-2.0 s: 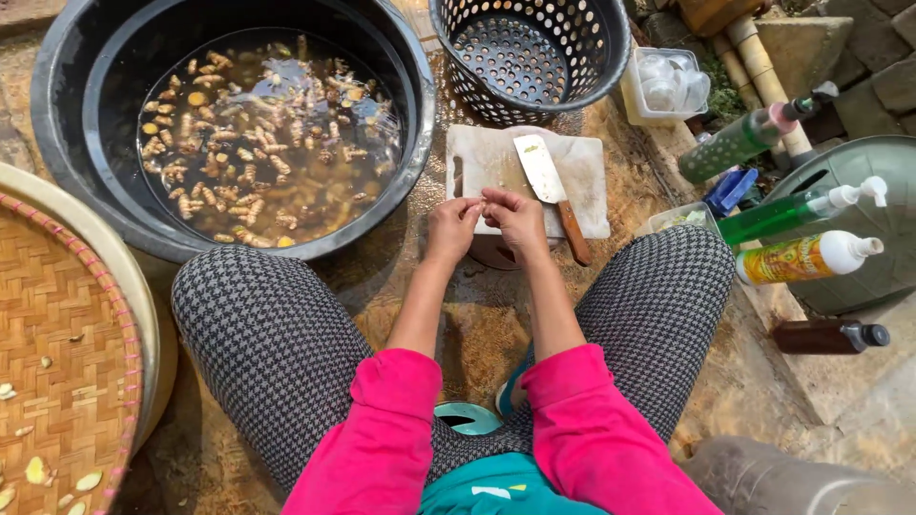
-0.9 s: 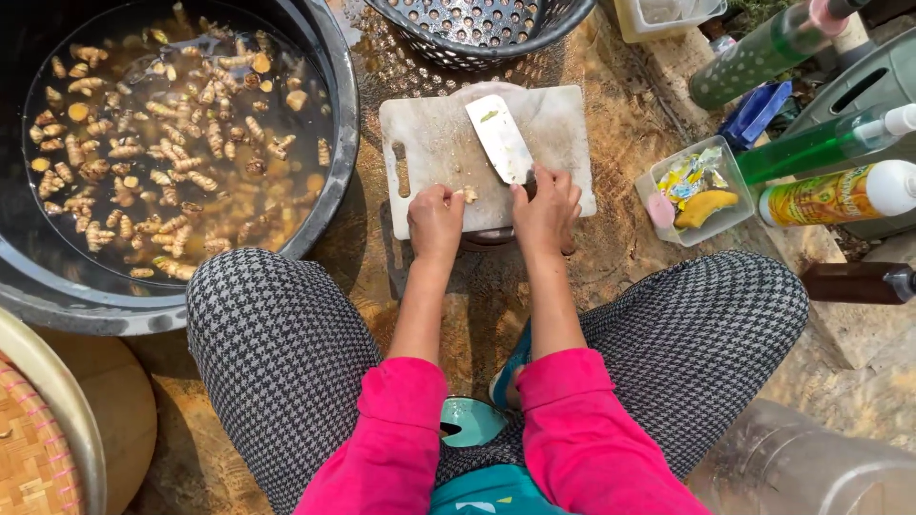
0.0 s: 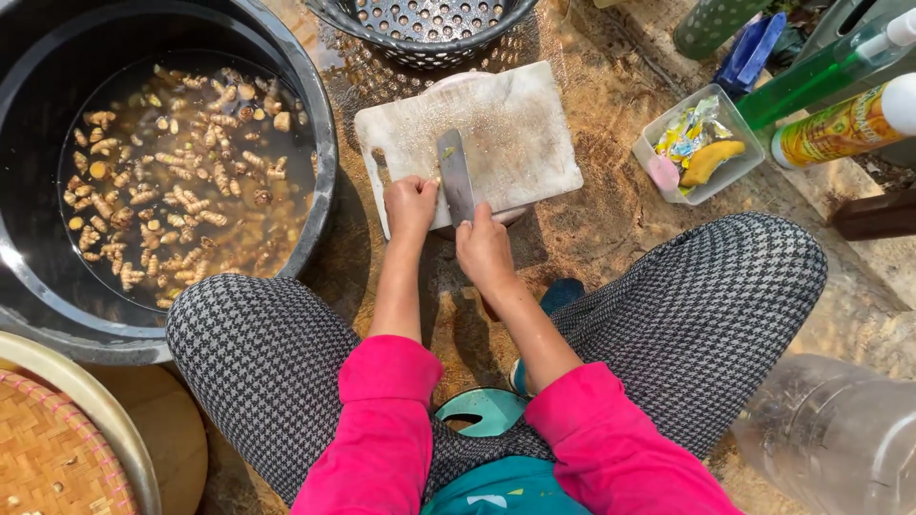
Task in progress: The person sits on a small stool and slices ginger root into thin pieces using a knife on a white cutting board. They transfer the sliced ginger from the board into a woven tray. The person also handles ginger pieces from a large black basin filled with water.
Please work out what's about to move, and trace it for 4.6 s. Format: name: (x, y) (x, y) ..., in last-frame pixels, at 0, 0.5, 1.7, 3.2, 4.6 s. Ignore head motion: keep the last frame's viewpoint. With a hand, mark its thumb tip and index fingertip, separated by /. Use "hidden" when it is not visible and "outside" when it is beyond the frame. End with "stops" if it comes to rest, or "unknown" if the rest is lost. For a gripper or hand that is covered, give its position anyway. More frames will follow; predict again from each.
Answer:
cleaver with wooden handle: (462, 209) (456, 203) (452, 192) (443, 179) (451, 201)
right hand: (466, 220)/(477, 214) (456, 219)/(469, 214) (459, 221)/(469, 214) (452, 208)/(460, 199) (458, 225)/(467, 216)

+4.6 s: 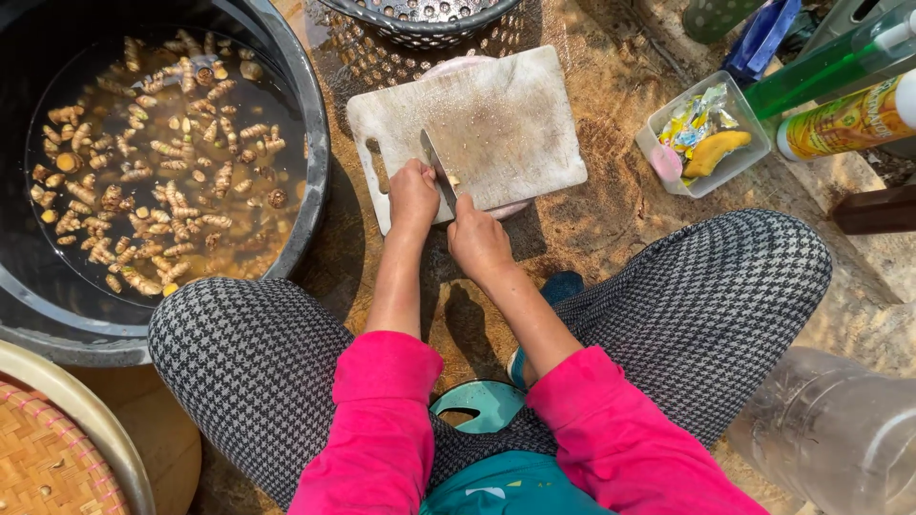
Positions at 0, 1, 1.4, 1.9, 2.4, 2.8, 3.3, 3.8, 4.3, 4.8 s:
cleaver with wooden handle: (448, 195) (473, 222) (458, 219) (326, 281) outside outside outside outside outside outside
small piece of ginger: (447, 179) (444, 170) (433, 161) (246, 216) outside outside outside hidden hidden hidden
left hand: (427, 170)/(425, 177) (434, 173)/(429, 174) (421, 160)/(404, 153) (208, 183)/(206, 196) outside outside outside outside outside outside
right hand: (456, 218)/(464, 209) (476, 219)/(472, 224) (460, 217)/(455, 217) (322, 275)/(322, 277) outside outside outside outside outside outside

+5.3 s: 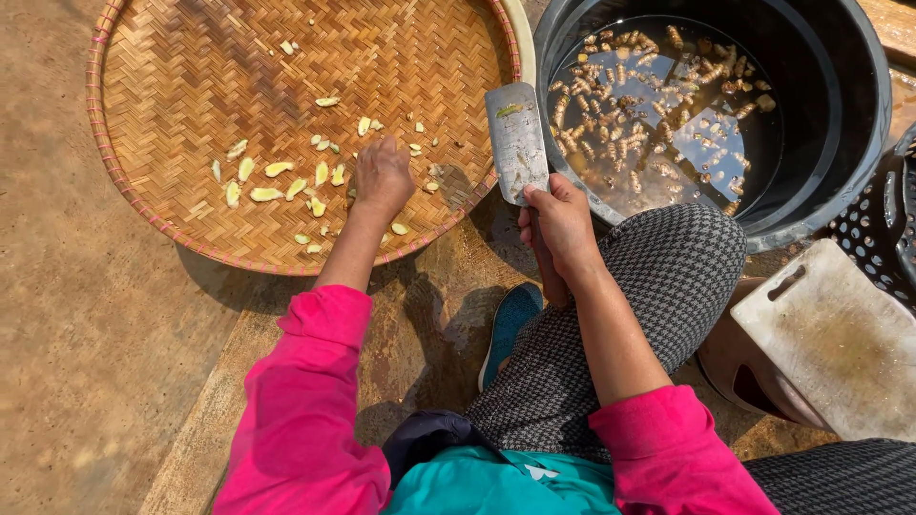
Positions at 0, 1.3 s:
cleaver with wooden handle: (525, 193) (509, 207)
left hand: (395, 166)/(400, 169) (478, 134)/(448, 109)
right hand: (529, 187)/(526, 196) (511, 204)/(510, 213)

